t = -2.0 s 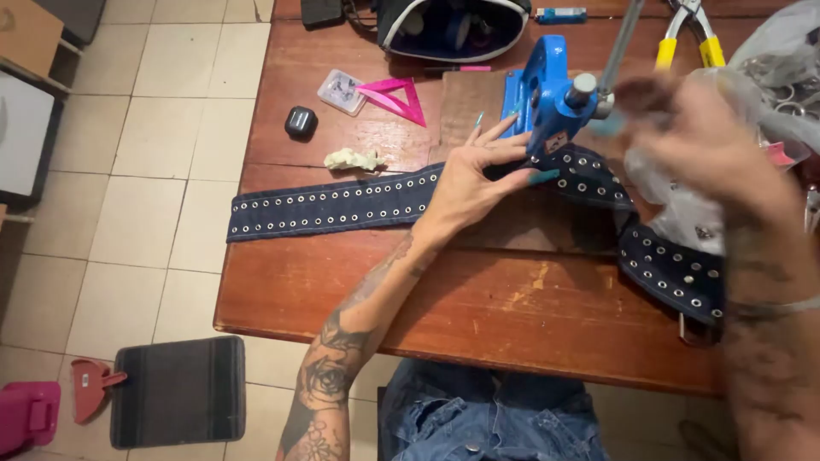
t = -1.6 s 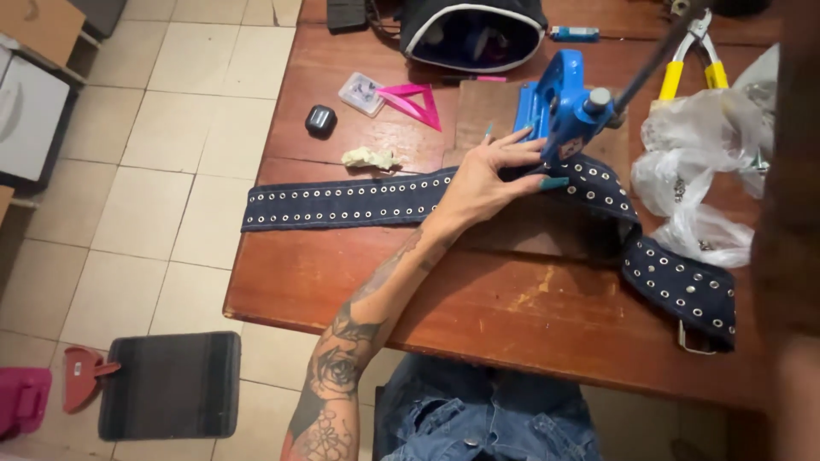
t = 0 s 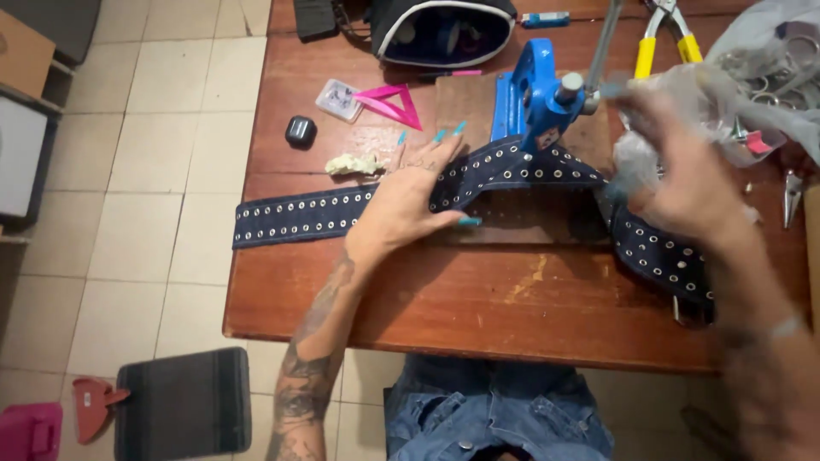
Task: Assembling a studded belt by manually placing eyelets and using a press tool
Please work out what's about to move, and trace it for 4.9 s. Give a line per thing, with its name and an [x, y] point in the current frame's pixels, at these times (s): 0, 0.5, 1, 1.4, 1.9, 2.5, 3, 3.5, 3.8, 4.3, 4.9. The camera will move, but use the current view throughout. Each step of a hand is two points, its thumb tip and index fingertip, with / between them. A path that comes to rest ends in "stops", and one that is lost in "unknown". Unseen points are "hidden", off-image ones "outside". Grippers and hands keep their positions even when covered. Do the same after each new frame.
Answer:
dark denim belt with eyelets: [484, 169] [495, 162] [520, 169] [516, 176] [520, 177] [515, 152] [516, 138] [510, 239] [504, 251] [526, 296] [520, 340]
small metal press die: hidden hidden hidden hidden hidden hidden hidden hidden [520, 260] [517, 279] [523, 304]
left hand: [466, 222]/[462, 131] [444, 176]/[457, 151] [487, 181]/[501, 151] [494, 165]/[499, 136] [497, 154]/[504, 125] [496, 150]/[505, 126] [494, 146]/[505, 122] [512, 301]/[503, 194] [523, 271]/[482, 257] [509, 289]/[498, 294] [501, 310]/[507, 308]
right hand: [618, 161]/[612, 91] [620, 163]/[598, 137] [555, 177]/[553, 149] [535, 182]/[525, 163] [544, 179]/[532, 164] [552, 166]/[547, 153] [566, 148]/[572, 125] [560, 242]/[543, 221] [554, 258]/[543, 252] [597, 339]/[589, 275] [529, 317]/[529, 309]

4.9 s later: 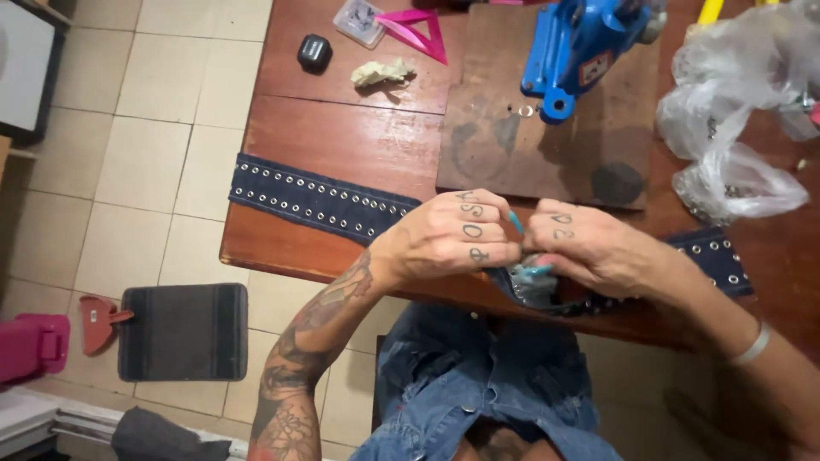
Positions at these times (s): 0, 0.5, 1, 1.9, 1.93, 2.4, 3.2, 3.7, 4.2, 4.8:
dark denim belt with eyelets: [528, 284] [535, 293] [542, 296] [529, 294] [534, 291] [528, 294] [486, 281] [501, 284] [492, 248] [458, 234]
small metal press die: [536, 247] [537, 270] [538, 267] [540, 262] [541, 262] [534, 264] [509, 270] hidden hidden hidden
left hand: [512, 248]/[519, 248] [520, 256]/[524, 265] [518, 273]/[538, 267] [511, 254]/[520, 261] [516, 247]/[520, 260] [510, 248]/[522, 260] [499, 258]/[502, 266] [481, 243]/[505, 250] [437, 217]/[426, 170] [460, 246]/[472, 265]
right hand: [541, 261]/[541, 256] [547, 274]/[536, 254] [548, 257]/[544, 274] [553, 270]/[529, 250] [556, 268]/[531, 251] [548, 273]/[536, 262] [537, 244]/[528, 243] [519, 242]/[538, 256] [530, 229]/[528, 223] [488, 244]/[488, 236]

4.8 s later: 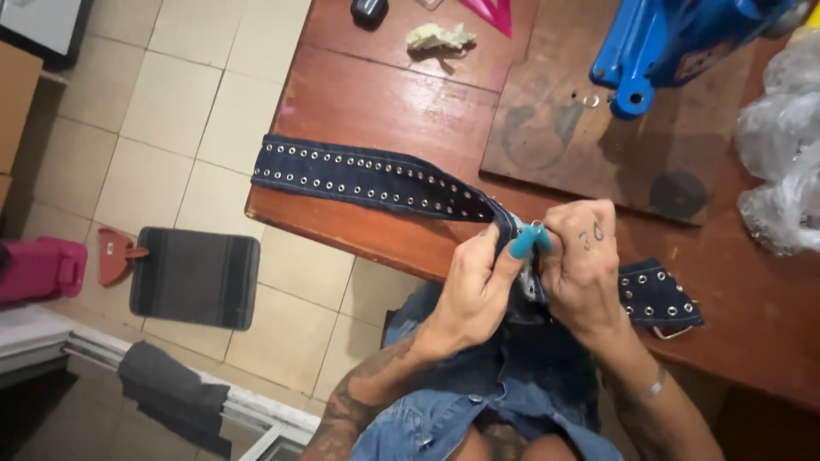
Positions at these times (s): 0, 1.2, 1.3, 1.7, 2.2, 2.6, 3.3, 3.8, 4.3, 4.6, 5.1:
dark denim belt with eyelets: [510, 228] [496, 286] [499, 279] [508, 278] [509, 278] [504, 276] [481, 223] [501, 273] [498, 254] [498, 261] [490, 268]
left hand: [513, 240]/[518, 262] [506, 237]/[487, 274] [504, 236]/[484, 271] [510, 231]/[520, 264] [507, 230]/[496, 269] [513, 220]/[493, 261] [529, 227]/[504, 253] [507, 220]/[515, 256] [491, 213]/[496, 256] [485, 216]/[484, 254] [513, 213]/[505, 251]
right hand: [544, 244]/[540, 234] [535, 235]/[520, 242] [545, 248]/[537, 231] [533, 242]/[533, 226] [529, 242]/[527, 240] [527, 243]/[533, 230] [528, 223]/[514, 250] [505, 246]/[522, 239] [518, 218]/[525, 239] [508, 230]/[519, 229] [521, 229]/[521, 230]

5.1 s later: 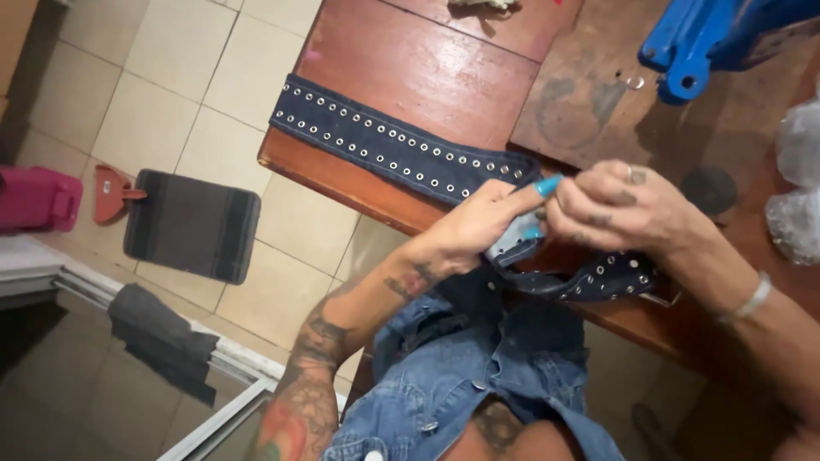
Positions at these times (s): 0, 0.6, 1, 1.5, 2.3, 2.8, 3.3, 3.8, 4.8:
dark denim belt with eyelets: [515, 241] [532, 236] [527, 216] [538, 203] [539, 213] [543, 207] [545, 212] [587, 175] [577, 226]
small metal press die: hidden [544, 195] hidden hidden hidden hidden hidden [699, 79] [699, 79]
left hand: [547, 187]/[532, 225] [546, 175]/[527, 224] [527, 158]/[501, 204] [549, 225]/[559, 209] [553, 227]/[554, 219] [557, 220]/[551, 227] [564, 227]/[555, 238] [602, 208]/[611, 202] [513, 230]/[533, 166]
right hand: [553, 204]/[552, 205] [558, 196]/[558, 199] [636, 200]/[641, 190] [743, 162]/[755, 142] [734, 71]/[751, 74] [698, 80]/[733, 69] [699, 81]/[719, 75] [642, 353]/[698, 224] [787, 356]/outside

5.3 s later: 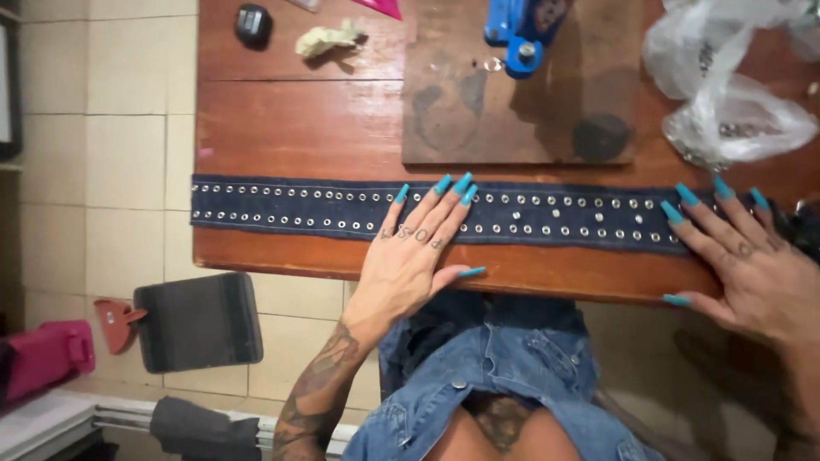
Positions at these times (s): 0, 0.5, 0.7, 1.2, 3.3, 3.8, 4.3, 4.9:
dark denim belt with eyelets: [493, 214] [501, 203] [495, 205] [533, 210] [490, 215] [492, 213] [473, 221] [470, 218]
left hand: [476, 267]/[469, 197] [471, 269]/[475, 200] [465, 260]/[467, 196] [515, 273]/[517, 210] [475, 236]/[482, 211] [471, 193]/[493, 188] [462, 198]/[483, 191] [456, 207]/[468, 194]
right hand: [677, 300]/[673, 217] [519, 280]/[537, 195] [513, 269]/[526, 207] [534, 267]/[559, 193] [747, 236]/[758, 181] [529, 233]/[523, 243] [505, 212]/[497, 227] [485, 211]/[501, 218]

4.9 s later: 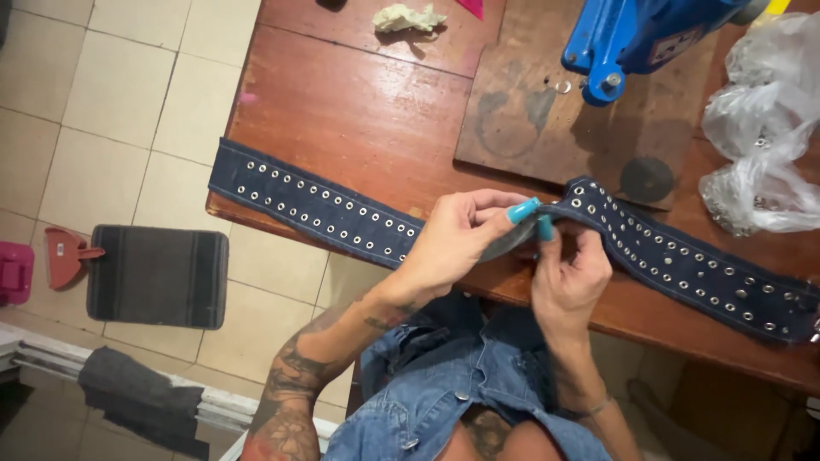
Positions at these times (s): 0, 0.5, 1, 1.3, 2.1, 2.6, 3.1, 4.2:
dark denim belt with eyelets: [525, 228] [526, 229] [524, 228] [531, 242] [542, 252] [544, 246] [554, 237] [593, 245]
left hand: [520, 213]/[527, 204] [517, 211]/[526, 199] [513, 214]/[524, 199] [531, 281]/[510, 203] [524, 250]/[514, 245] [523, 242]/[510, 234] [542, 227]/[528, 214] [578, 228]/[572, 234]
right hand: [543, 223]/[553, 235] [545, 216]/[586, 207] [549, 217]/[581, 222] [547, 244]/[575, 250] [559, 248]/[555, 260] [561, 293]/[573, 289] [577, 248]/[563, 221] outside

